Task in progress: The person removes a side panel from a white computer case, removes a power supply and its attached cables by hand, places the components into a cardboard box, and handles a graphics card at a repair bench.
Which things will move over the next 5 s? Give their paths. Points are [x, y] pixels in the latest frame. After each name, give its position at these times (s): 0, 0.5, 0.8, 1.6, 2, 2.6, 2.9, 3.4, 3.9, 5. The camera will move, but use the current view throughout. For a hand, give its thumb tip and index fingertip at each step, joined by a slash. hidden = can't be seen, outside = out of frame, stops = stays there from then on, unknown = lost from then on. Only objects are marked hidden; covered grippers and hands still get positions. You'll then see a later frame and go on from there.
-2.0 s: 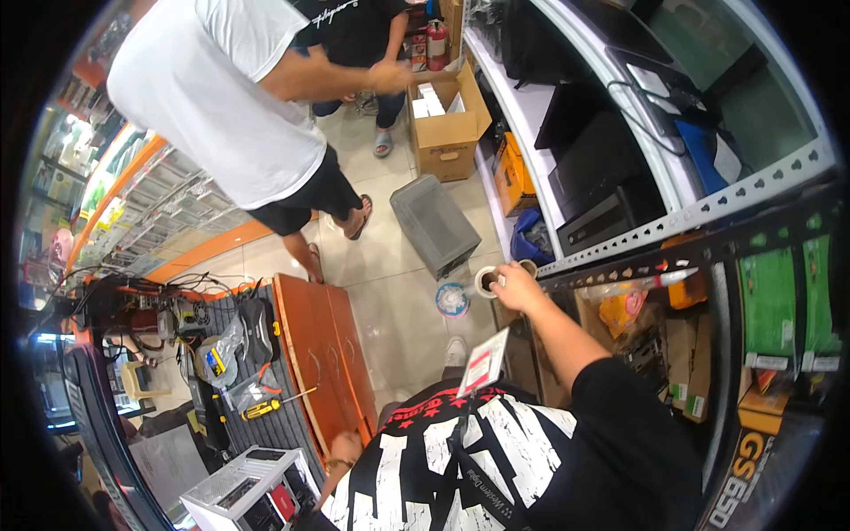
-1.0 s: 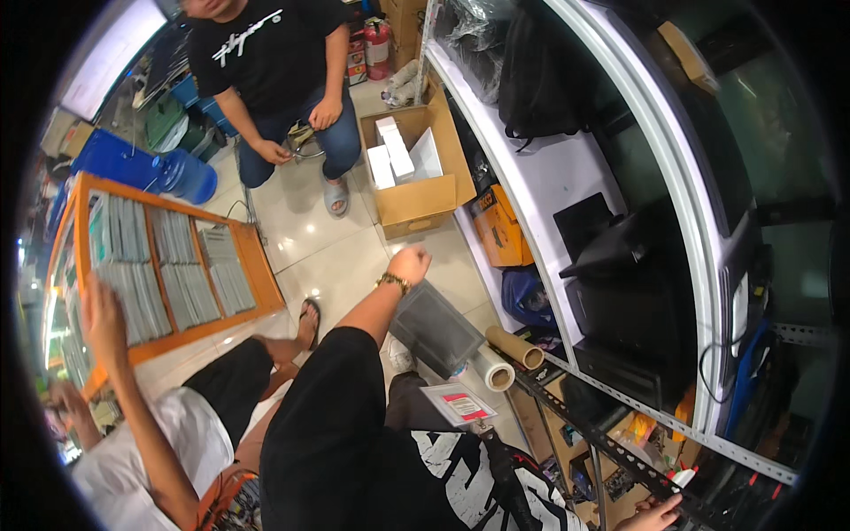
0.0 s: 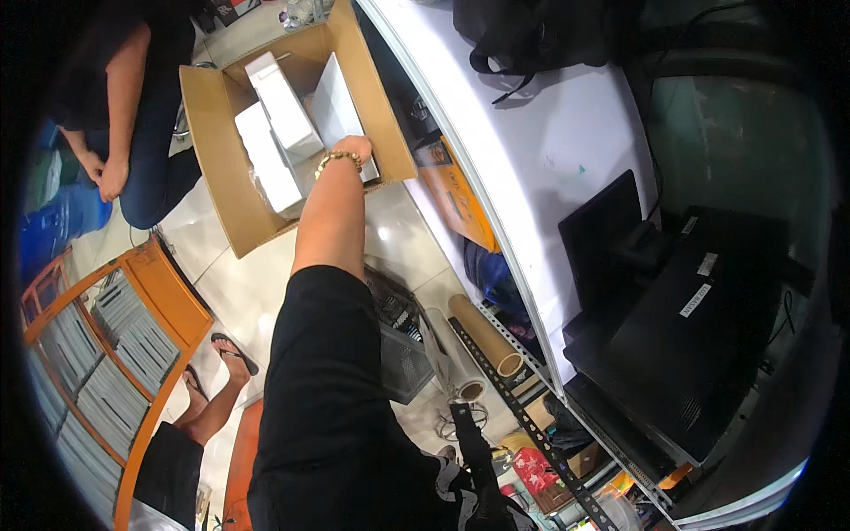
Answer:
white case side panel: [339, 114] [336, 108] [323, 114] [186, 420] outside outside outside outside outside outside
left hand: [370, 147]/[360, 147] [357, 159]/[350, 165] [333, 146]/[323, 153] [188, 463]/[210, 430] outside outside outside outside outside outside

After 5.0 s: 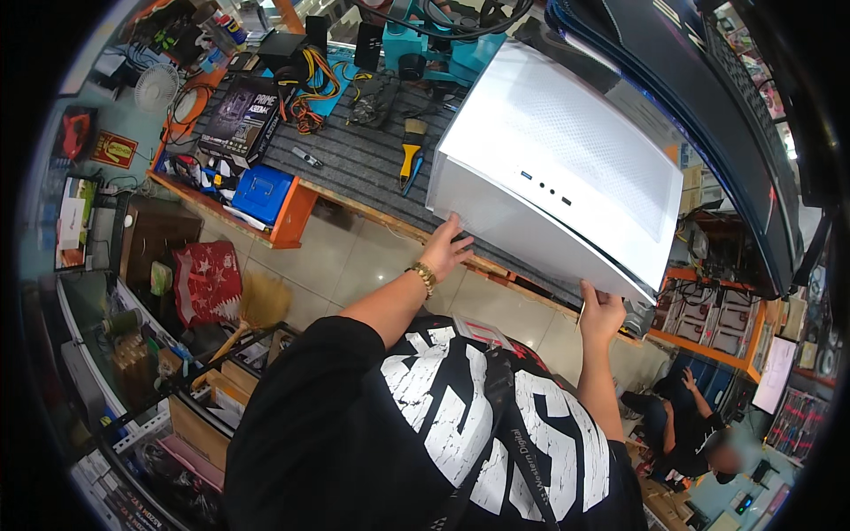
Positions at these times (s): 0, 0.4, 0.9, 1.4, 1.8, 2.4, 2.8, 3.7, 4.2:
white case side panel: [531, 242] [531, 238] [531, 240] [532, 239] [531, 235] [534, 237] [535, 235] [509, 237] [460, 225]
left hand: [452, 213]/[453, 221] [450, 209]/[454, 219] [448, 211]/[453, 221] [446, 210]/[452, 220] [451, 208]/[455, 220] [474, 212]/[477, 221] [466, 208]/[471, 218] [489, 220]/[503, 243] [488, 223]/[492, 235]
right hand: [587, 282]/[595, 278] [590, 281]/[598, 276] [589, 282]/[596, 278] [590, 285]/[595, 280] [593, 278]/[598, 276] [624, 274]/[665, 256] [596, 270]/[603, 273] [584, 284]/[598, 282] [591, 287]/[593, 278]

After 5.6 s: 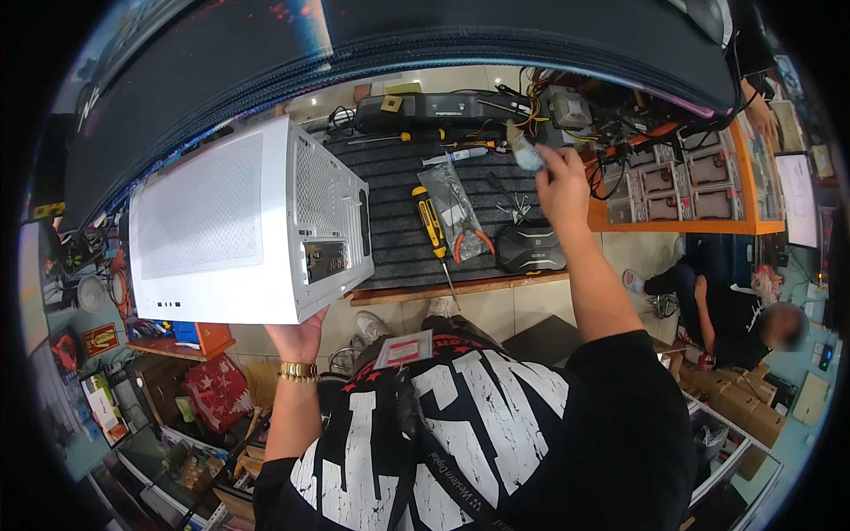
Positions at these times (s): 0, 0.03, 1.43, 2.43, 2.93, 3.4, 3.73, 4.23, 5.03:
white case side panel: [226, 323] [226, 322] [228, 329] [233, 305] [240, 298] [239, 294] [237, 293] [238, 293] [227, 306]
plastic bag with blue and yellow label: [527, 153] [519, 159] [498, 212] stops
small silver thumbscrew: hidden hidden hidden [482, 196] [463, 225] [338, 292] [327, 294] [324, 281] [320, 295]
right hand: [542, 172]/[539, 152] [538, 180]/[534, 159] [514, 155]/[521, 152] [490, 187]/[488, 182] [462, 230]/[462, 225] [349, 300]/[346, 289] [336, 300]/[335, 289] [332, 286]/[341, 301] [334, 293]/[345, 299]

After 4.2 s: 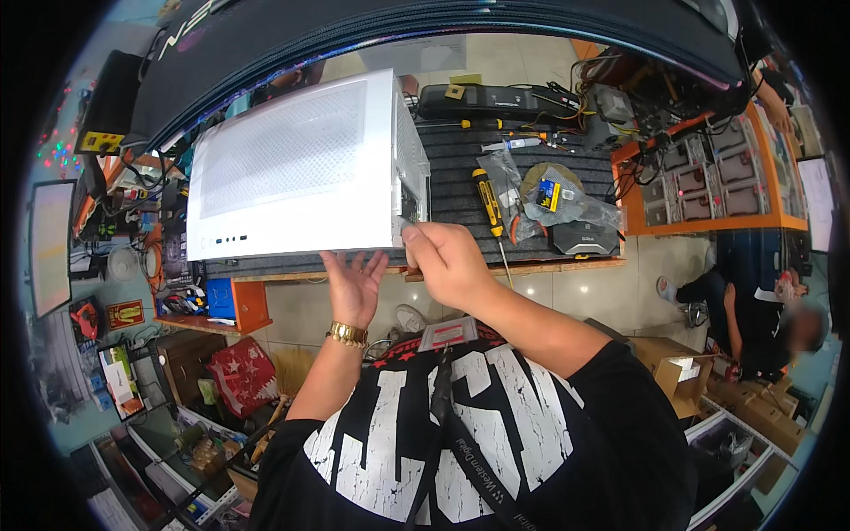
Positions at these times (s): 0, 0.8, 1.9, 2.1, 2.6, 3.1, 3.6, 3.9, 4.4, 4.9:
white case side panel: [295, 254] [288, 260] [280, 277] [282, 275] [289, 272] [342, 250] [351, 238] [349, 240] [350, 237] [353, 235]
small silver thumbscrew: hidden hidden hidden [552, 145] [438, 254] hidden hidden hidden hidden hidden
left hand: [318, 251]/[344, 248] [315, 254]/[349, 239] [330, 261]/[349, 244] [342, 256]/[364, 241] [357, 245]/[385, 234] [341, 252]/[396, 244] [350, 246]/[404, 241] stops
right hand: [413, 232]/[417, 251] [414, 238]/[421, 249] [561, 140]/[566, 138] [550, 153]/[553, 155] [445, 246]/[443, 246] [444, 244]/[446, 243] [450, 230]/[453, 247] [451, 235]/[453, 252] [449, 228]/[452, 244] [450, 228]/[451, 246]

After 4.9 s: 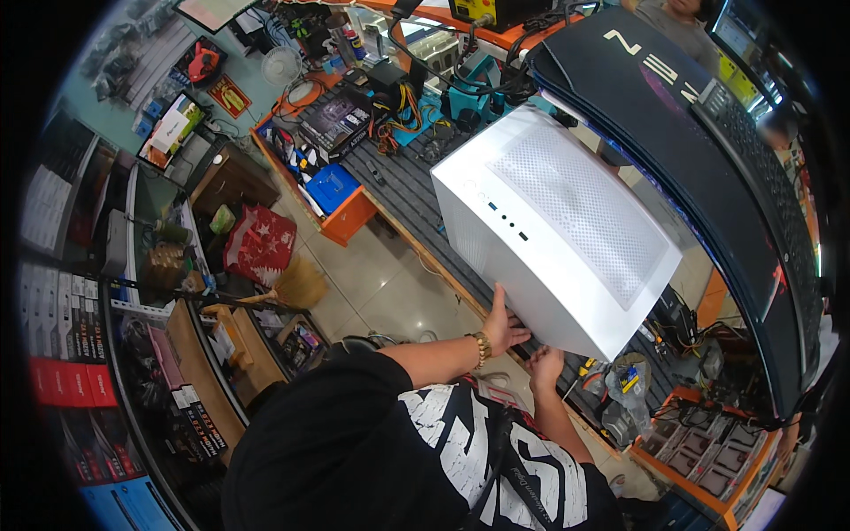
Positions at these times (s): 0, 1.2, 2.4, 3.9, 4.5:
white case side panel: [505, 277] [490, 271] [484, 258] [502, 285] [502, 285]
left hand: [496, 283]/[516, 314] [487, 278]/[512, 306] [483, 272]/[502, 303] [458, 226]/[478, 277] [394, 211]/[410, 244]
right hand: [555, 338]/[545, 349] [544, 333]/[531, 338] [581, 339]/[566, 352] [641, 388]/[626, 388] [638, 384]/[622, 392]

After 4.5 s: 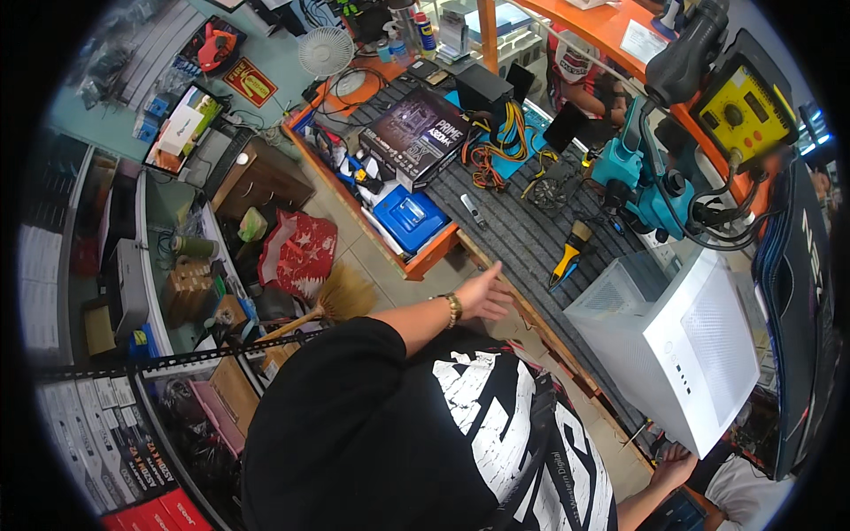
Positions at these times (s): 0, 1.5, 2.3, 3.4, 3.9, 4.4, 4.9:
orange tool drawer: [372, 192] [372, 192] [364, 184] [365, 199] [355, 190] [400, 193] [400, 193]
left hand: [498, 263]/[506, 291] [311, 89]/[313, 94] [361, 136]/[359, 145] [333, 183]/[332, 192] [324, 184]/[321, 192] [350, 167]/[344, 169] [387, 194]/[382, 187]
right hand: [697, 442]/[685, 447] [475, 326]/[480, 338] [437, 227]/[450, 229] [424, 212]/[436, 221] [398, 270]/[404, 277] [443, 271]/[450, 273] [412, 447]/[410, 464]

